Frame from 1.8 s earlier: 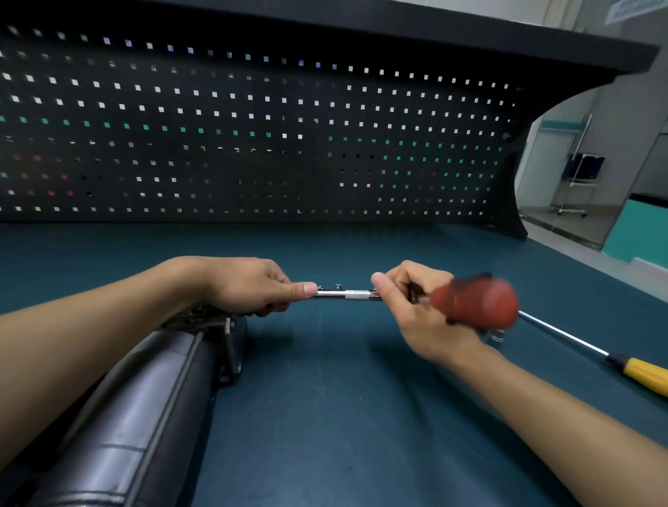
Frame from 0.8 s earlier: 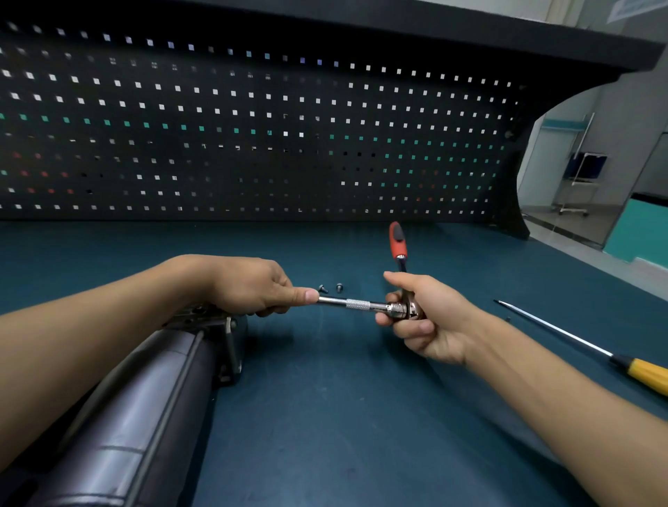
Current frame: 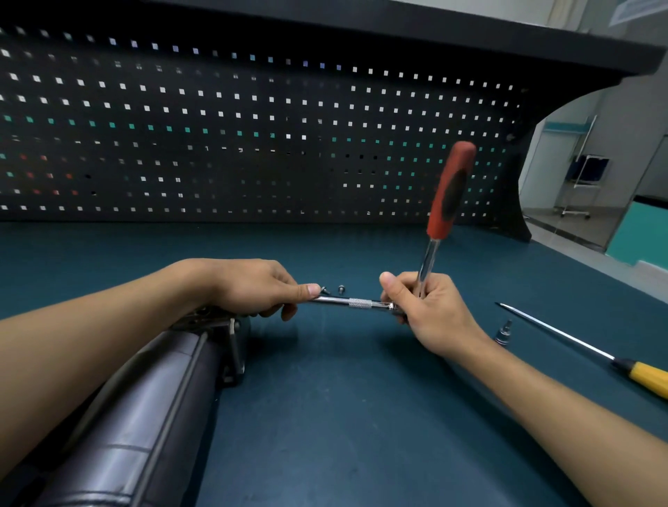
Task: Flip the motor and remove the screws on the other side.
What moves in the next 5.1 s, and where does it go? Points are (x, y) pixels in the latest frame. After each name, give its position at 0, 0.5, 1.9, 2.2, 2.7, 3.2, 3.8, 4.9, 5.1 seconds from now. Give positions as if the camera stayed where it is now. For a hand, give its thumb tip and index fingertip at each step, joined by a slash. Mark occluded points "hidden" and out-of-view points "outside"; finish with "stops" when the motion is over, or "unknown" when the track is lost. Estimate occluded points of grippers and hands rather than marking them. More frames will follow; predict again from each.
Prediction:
red-handled ratchet wrench with extension bar: (424, 275) (427, 301) (409, 272) (405, 304) (425, 286) (426, 313) (427, 280) (407, 297) (407, 298)
left hand: (326, 288)/(282, 320) (327, 286)/(287, 321) (324, 300)/(274, 307) (325, 303)/(274, 308) (325, 287)/(286, 321) (322, 284)/(285, 317) (323, 289)/(278, 308) stops
right hand: (379, 269)/(387, 307) (381, 279)/(382, 292) (376, 278)/(381, 315) (377, 296)/(384, 319) (383, 281)/(397, 313) (382, 279)/(382, 289) (378, 272)/(396, 308) (379, 283)/(399, 298) (377, 279)/(393, 297)

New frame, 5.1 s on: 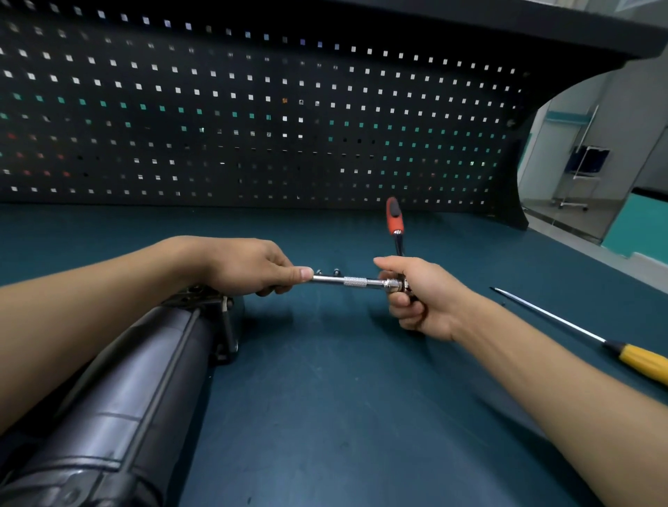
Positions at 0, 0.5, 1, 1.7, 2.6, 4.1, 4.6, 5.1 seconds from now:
red-handled ratchet wrench with extension bar: (402, 279) (418, 260) (416, 296) (402, 268) (402, 266) (416, 279) (411, 242) (401, 269)
right hand: (372, 261)/(388, 279) (368, 262)/(377, 276) (363, 297)/(362, 280) (382, 228)/(377, 282) (385, 246)/(401, 274) (368, 268)/(370, 280) (381, 231)/(372, 275) (378, 240)/(372, 284)

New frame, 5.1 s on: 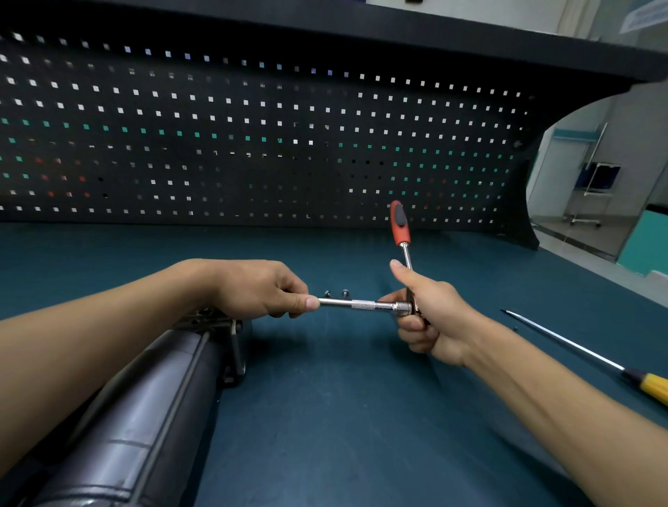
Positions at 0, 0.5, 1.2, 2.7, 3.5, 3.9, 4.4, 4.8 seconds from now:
red-handled ratchet wrench with extension bar: (410, 293) (407, 303) (427, 296) (422, 271) (408, 292) (410, 295) (400, 298) (417, 267)
right hand: (387, 262)/(380, 306) (384, 280)/(387, 314) (366, 320)/(377, 311) (374, 278)/(380, 309) (397, 265)/(372, 310) (396, 268)/(410, 301) (404, 303)/(397, 312) (407, 310)/(396, 283)

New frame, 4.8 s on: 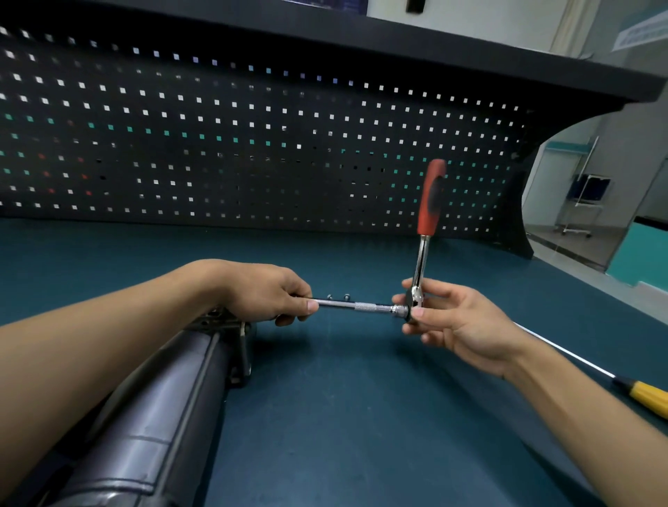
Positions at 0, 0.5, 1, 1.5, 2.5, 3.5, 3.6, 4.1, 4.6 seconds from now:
red-handled ratchet wrench with extension bar: (420, 274) (427, 301) (428, 328) (431, 301) (408, 290) (412, 279) (415, 276) (425, 313) (429, 289)
right hand: (409, 315)/(398, 289) (414, 309)/(405, 297) (405, 319)/(396, 318) (402, 309)/(397, 299) (408, 282)/(396, 302) (408, 300)/(394, 293) (408, 301)/(397, 286) (403, 329)/(397, 315) (402, 304)/(396, 293)

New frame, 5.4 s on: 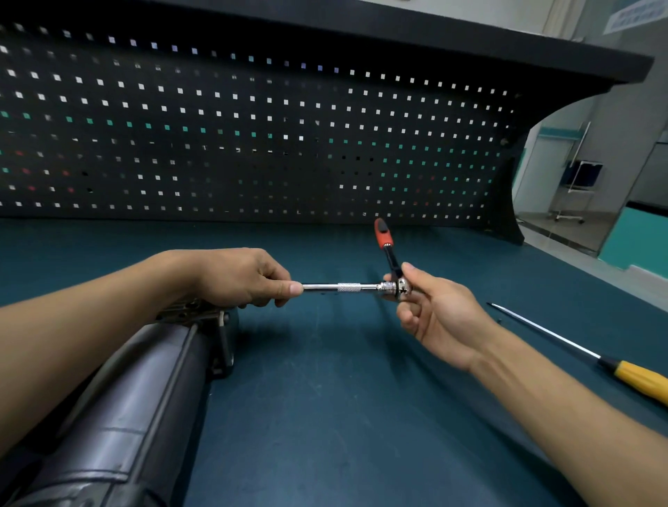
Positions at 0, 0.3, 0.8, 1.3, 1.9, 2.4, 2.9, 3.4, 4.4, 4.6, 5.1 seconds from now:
red-handled ratchet wrench with extension bar: (396, 271) (393, 278) (398, 262) (410, 268) (413, 302) (412, 261) (395, 263) (392, 270) (412, 302) (412, 302) (410, 262)
right hand: (397, 265)/(386, 281) (397, 271)/(393, 286) (395, 280)/(383, 273) (388, 296)/(384, 270) (392, 319)/(386, 290) (392, 275)/(386, 273) (396, 267)/(390, 280) (392, 274)/(388, 287) (390, 314)/(400, 299) (389, 317)/(398, 298) (393, 277)/(383, 269)

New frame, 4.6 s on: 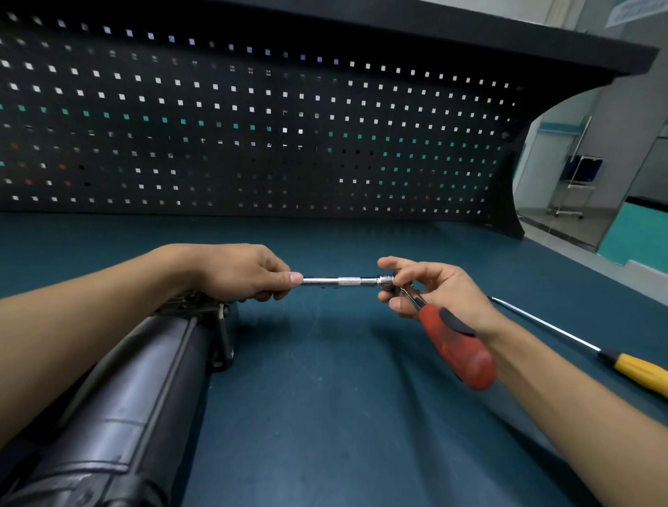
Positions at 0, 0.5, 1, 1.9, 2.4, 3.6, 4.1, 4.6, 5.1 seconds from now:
red-handled ratchet wrench with extension bar: (412, 295) (411, 254) (404, 252) (394, 272) (408, 260) (413, 264) (402, 251) (393, 269) (389, 279)
left hand: (306, 276)/(273, 298) (307, 281)/(272, 298) (308, 283)/(271, 300) (306, 282)/(272, 300) (304, 288)/(273, 299) (303, 283)/(286, 302) stops
right hand: (390, 310)/(399, 291) (394, 269)/(384, 262) (396, 257)/(382, 273) (393, 270)/(392, 286) (387, 294)/(385, 269) (382, 277)/(386, 277) (395, 259)/(387, 273) (395, 264)/(391, 278) (392, 269)/(387, 284)

